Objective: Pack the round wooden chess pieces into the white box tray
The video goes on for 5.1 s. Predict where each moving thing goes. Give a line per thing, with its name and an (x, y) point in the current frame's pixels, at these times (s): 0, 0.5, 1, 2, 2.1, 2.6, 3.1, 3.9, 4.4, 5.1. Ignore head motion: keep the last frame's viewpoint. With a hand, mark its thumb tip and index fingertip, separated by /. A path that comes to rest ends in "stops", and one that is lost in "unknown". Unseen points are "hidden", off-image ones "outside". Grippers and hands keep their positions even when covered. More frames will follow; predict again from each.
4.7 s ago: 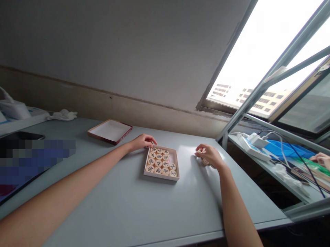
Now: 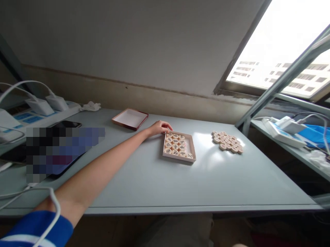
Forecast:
round wooden chess piece: (189, 156) (189, 156) (189, 156) (203, 146) (205, 145) (209, 146) hidden hidden hidden hidden

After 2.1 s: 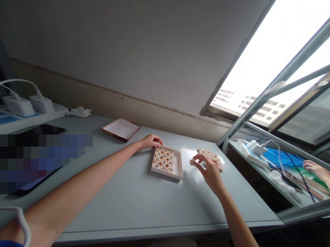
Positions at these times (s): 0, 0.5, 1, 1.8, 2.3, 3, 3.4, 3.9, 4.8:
right hand: (194, 160)/(194, 160) (199, 161)/(197, 159) (202, 162)/(195, 153) (189, 181)/(180, 179) (197, 210)/(208, 216) (205, 199)/(208, 231) (205, 194)/(202, 244) (195, 228)/outside (183, 241)/outside

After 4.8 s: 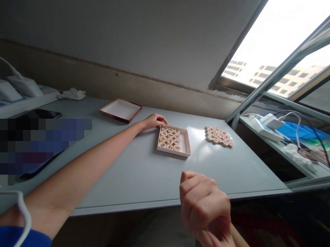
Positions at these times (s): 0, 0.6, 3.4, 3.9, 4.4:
right hand: (200, 228)/(204, 241) (164, 233)/(197, 238) unknown

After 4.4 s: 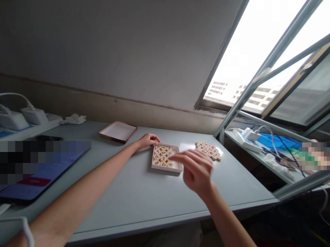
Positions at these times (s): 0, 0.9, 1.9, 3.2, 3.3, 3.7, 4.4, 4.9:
round wooden chess piece: (170, 150) (173, 142) (186, 141) hidden hidden hidden hidden hidden
round wooden chess piece: (170, 154) (170, 154) (170, 154) (176, 146) (184, 146) (192, 147) (196, 146) hidden
round wooden chess piece: (170, 159) (170, 159) (170, 159) (170, 159) (170, 159) (170, 159) (170, 158) (187, 149)
left hand: (158, 144)/(160, 144) (158, 142)/(160, 143) (156, 132)/(156, 135) (160, 140)/(160, 143) stops
right hand: (179, 163)/(167, 163) (174, 145)/(172, 141) (188, 140)/(187, 139) (176, 149)/(177, 146) (183, 147)/(184, 145) (194, 148)/(188, 145) (174, 162)/(167, 158) (188, 146)/(186, 147)

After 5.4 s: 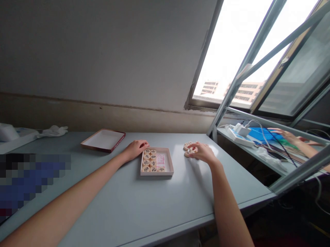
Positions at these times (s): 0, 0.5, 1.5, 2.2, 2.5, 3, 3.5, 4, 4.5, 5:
round wooden chess piece: (161, 169) (161, 169) (160, 169) (177, 151) (186, 153) hidden hidden hidden hidden hidden
round wooden chess piece: (153, 157) (153, 157) (153, 157) (153, 157) (153, 157) (153, 157) (153, 157) (153, 157) (165, 144) hidden
right hand: (189, 154)/(188, 149) (184, 151)/(182, 144) (163, 170)/(158, 166) (177, 152)/(177, 151) (187, 153)/(185, 151) (172, 150)/(167, 148) (157, 148)/(157, 144) (173, 141)/(170, 136) (165, 147)/(163, 145) (173, 141)/(170, 138)

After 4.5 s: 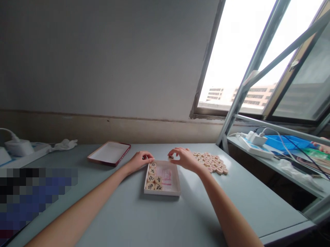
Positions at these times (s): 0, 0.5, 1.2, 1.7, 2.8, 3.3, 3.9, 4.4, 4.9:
round wooden chess piece: (158, 180) (158, 180) (184, 159) hidden hidden hidden hidden hidden hidden
round wooden chess piece: (158, 187) (158, 187) (158, 187) (158, 187) (191, 166) hidden hidden hidden hidden
round wooden chess piece: (153, 165) (153, 165) (153, 165) (153, 165) (153, 165) (153, 165) (157, 170) (185, 154) (184, 153)
left hand: (154, 159)/(154, 161) (154, 159)/(154, 161) (154, 159)/(154, 161) (154, 160)/(154, 161) (155, 160)/(153, 163) (155, 162)/(151, 168) (156, 163)/(154, 166) stops
right hand: (171, 160)/(169, 158) (179, 154)/(176, 150) (185, 162)/(183, 160) (164, 183)/(158, 177) (191, 168)/(189, 163) (154, 175)/(149, 169) (158, 174)/(157, 167) (183, 152)/(183, 150) (151, 180)/(145, 169)

